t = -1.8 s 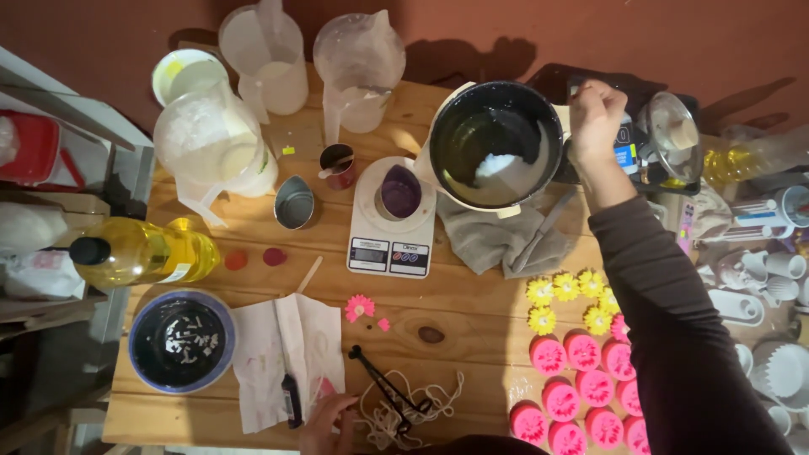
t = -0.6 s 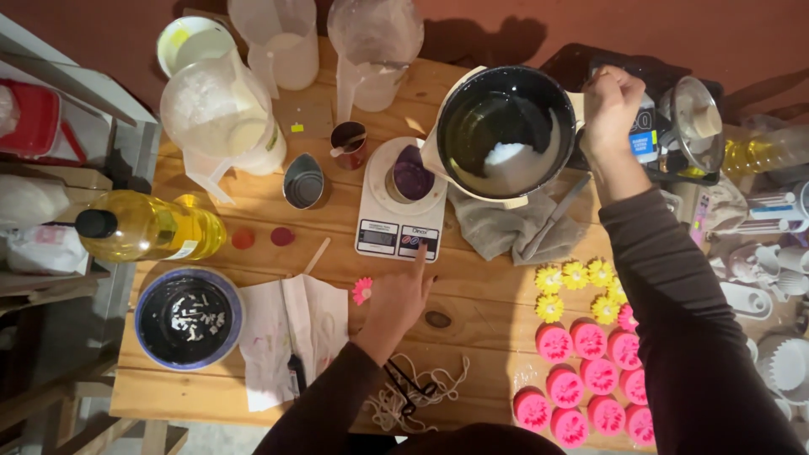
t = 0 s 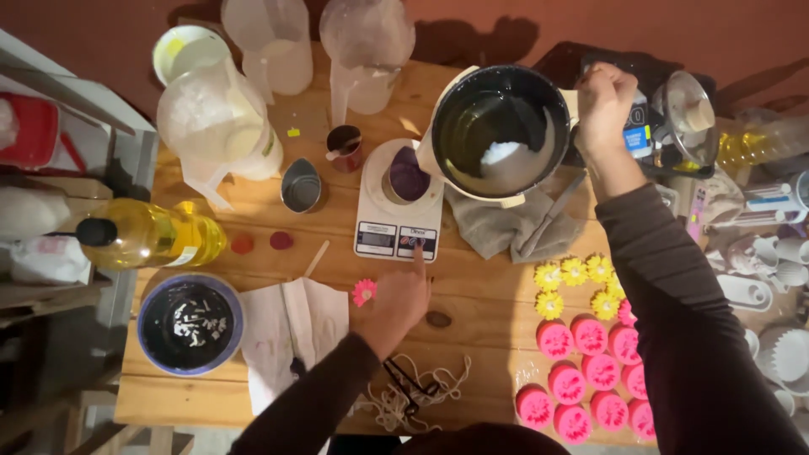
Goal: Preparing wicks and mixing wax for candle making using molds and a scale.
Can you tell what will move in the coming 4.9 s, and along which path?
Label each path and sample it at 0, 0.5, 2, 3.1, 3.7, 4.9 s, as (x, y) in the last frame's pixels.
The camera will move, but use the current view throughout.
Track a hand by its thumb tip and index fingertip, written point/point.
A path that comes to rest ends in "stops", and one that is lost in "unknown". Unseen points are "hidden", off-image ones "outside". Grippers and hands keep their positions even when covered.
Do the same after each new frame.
left hand: (421, 285)/(417, 245) (420, 376)/(420, 366) (393, 380)/(391, 373) (396, 384)/(395, 380) stops
right hand: (590, 78)/(587, 96) (589, 76)/(585, 93) (579, 68)/(583, 88) (601, 64)/(602, 89) (599, 68)/(599, 95) (595, 63)/(596, 86)

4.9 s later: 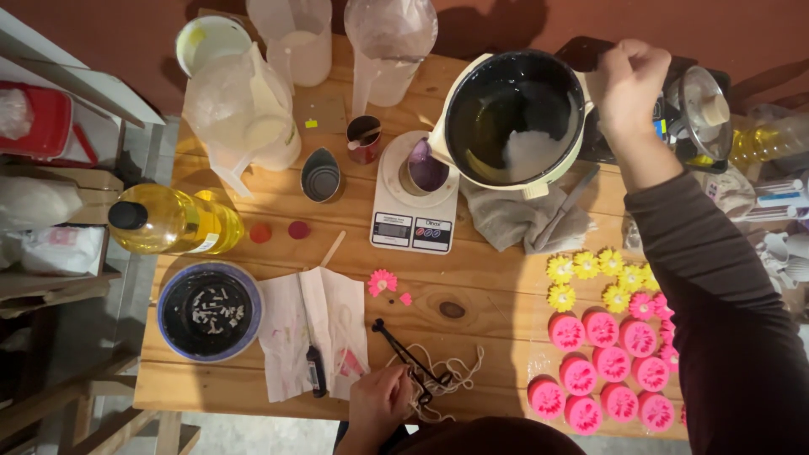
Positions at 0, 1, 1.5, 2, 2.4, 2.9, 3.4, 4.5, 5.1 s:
green wax melting pot with black interior: (513, 121) (514, 128) (516, 132) (513, 131) (520, 130) (522, 137) (529, 136) (517, 118) (484, 157)
left hand: (405, 376)/(406, 369) (407, 376)/(407, 370) (407, 374)/(407, 368) (407, 374)/(406, 370) (406, 377)/(405, 372) (406, 376)/(405, 369) (405, 374)/(405, 369) (407, 375)/(405, 370) (319, 375)/(317, 378)
right hand: (613, 53)/(613, 76) (612, 62)/(612, 87) (609, 65)/(609, 90) (603, 62)/(607, 86) (614, 76)/(614, 98) (613, 92)/(614, 111) (622, 91)/(620, 110) (575, 78)/(575, 70) (426, 303)/(419, 295)

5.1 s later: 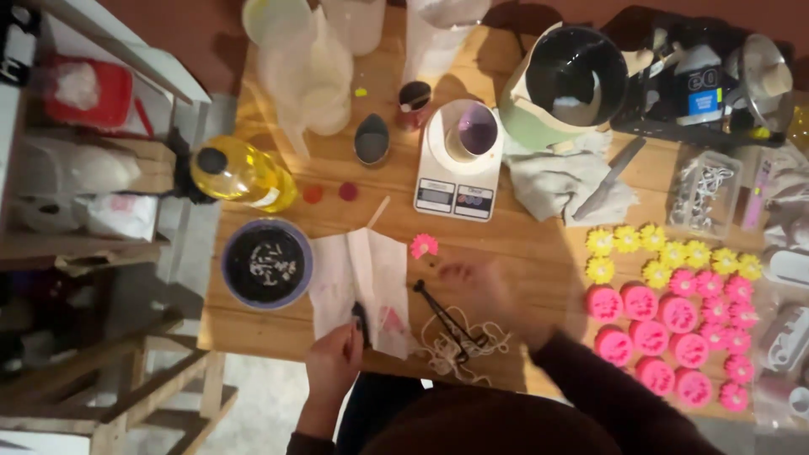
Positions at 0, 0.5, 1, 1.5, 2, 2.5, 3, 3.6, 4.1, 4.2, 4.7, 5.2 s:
wooden stick with pink wax tip: (392, 321) (386, 317) (397, 300) (428, 279) (416, 291) (409, 283) (396, 306) (391, 310) (392, 319) stops
left hand: (359, 329)/(356, 333) (368, 329)/(364, 326) (376, 308)/(373, 307) (379, 309)/(374, 309) (410, 284)/(415, 261) (404, 265)/(404, 265) (389, 269)/(398, 261) (380, 267)/(385, 258) (376, 285)/(381, 276) (374, 284)/(379, 276) (372, 290)/(381, 280) (372, 292)/(381, 282)
right hand: (466, 263)/(458, 257) (391, 321)/(409, 326) (416, 309)/(420, 306) (424, 290)/(426, 287) (422, 298)/(420, 293) (406, 298)/(413, 296) (404, 312)/(405, 310) (398, 314)/(399, 315) (404, 330)/(406, 330) (404, 330)/(406, 331) (406, 334)/(407, 332) (407, 338)/(405, 334)

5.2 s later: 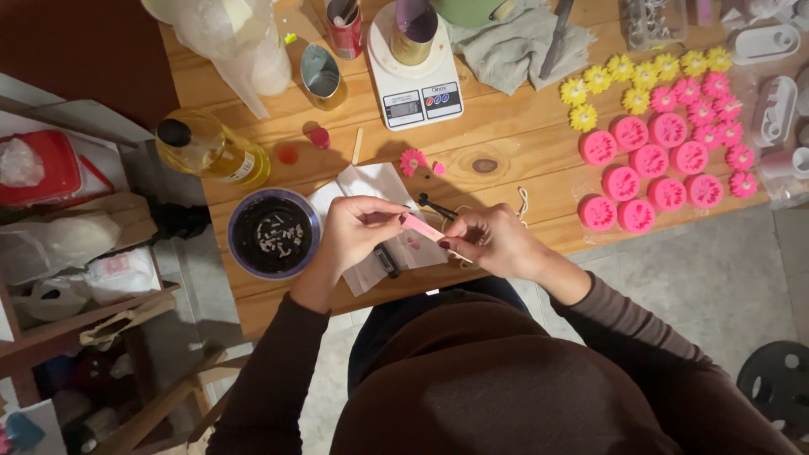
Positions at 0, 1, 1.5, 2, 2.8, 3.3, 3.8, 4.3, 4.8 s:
metal pouring cup with purple interior: (413, 28) (413, 28) (413, 28) (413, 28) (409, 40) (435, 72) (451, 104) (472, 128) (468, 172)
wooden stick with pink wax tip: (434, 234) (442, 231) (474, 183) hidden hidden hidden hidden hidden hidden
left hand: (399, 222)/(404, 210) (380, 208)/(389, 202) (372, 201)/(376, 189) (371, 204)/(365, 202) (375, 205)/(371, 199) (367, 212)/(366, 206) (375, 229)/(371, 228) (372, 226)/(360, 230) (361, 226)/(360, 208)
right hand: (451, 244)/(448, 242) (450, 240)/(450, 239) (483, 182)/(483, 175) (475, 70)/(463, 73) (400, 64)/(423, 20) (430, 104)/(441, 49) (444, 144)/(456, 80) (461, 162)/(485, 99) (457, 199)/(477, 143)

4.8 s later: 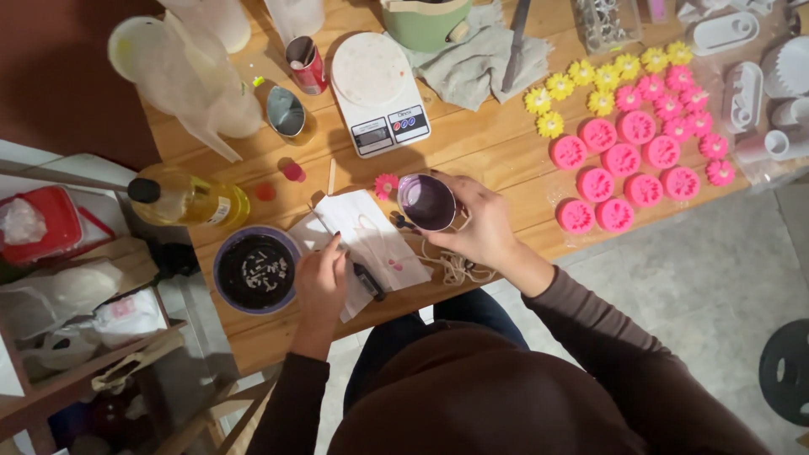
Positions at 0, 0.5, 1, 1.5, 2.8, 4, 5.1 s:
metal pouring cup with purple interior: (427, 202) (425, 214) (434, 215) (425, 211) (443, 209) (443, 203) (434, 210)
wooden stick with pink wax tip: hidden hidden hidden (523, 303) (457, 231) (462, 215) (449, 236)
left hand: (342, 257)/(340, 239) (432, 244)/(391, 183) (445, 230)/(403, 181) (436, 215)/(397, 176) (445, 212)/(417, 170) (436, 207)/(419, 172) (426, 212)/(405, 179)
right hand: (422, 228)/(434, 174) (423, 242)/(437, 188) (429, 245)/(448, 185) (514, 268)/(504, 270) (477, 258)/(462, 239) (471, 235)/(462, 219) (461, 272)/(453, 251)

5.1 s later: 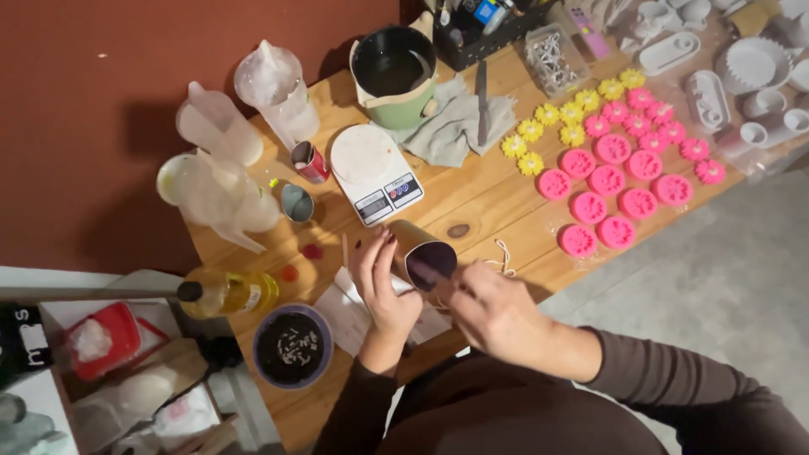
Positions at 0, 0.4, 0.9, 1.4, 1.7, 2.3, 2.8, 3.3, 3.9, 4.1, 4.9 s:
wooden stick with pink wax tip: (437, 278) (439, 281) (439, 280) (438, 275) (443, 260) (450, 258) (438, 276) (440, 259) (429, 280) (433, 270) (430, 259)
left hand: (419, 262)/(391, 238) (416, 257)/(389, 238) (426, 258)/(392, 239) (425, 258)/(392, 238) (425, 256)/(393, 236) (424, 256)/(391, 238) (412, 260)/(394, 240) (446, 288)/(405, 244) (459, 294)/(419, 246) (460, 295)/(418, 244) (452, 295)/(414, 243)
right hand: (457, 309)/(442, 291) (458, 302)/(445, 279) (455, 305)/(446, 290) (450, 306)/(436, 289) (457, 293)/(445, 271) (475, 285)/(463, 265) (459, 297)/(448, 278) (464, 276)/(452, 256) (457, 293)/(433, 271) (460, 285)/(438, 266) (463, 286)/(435, 263)

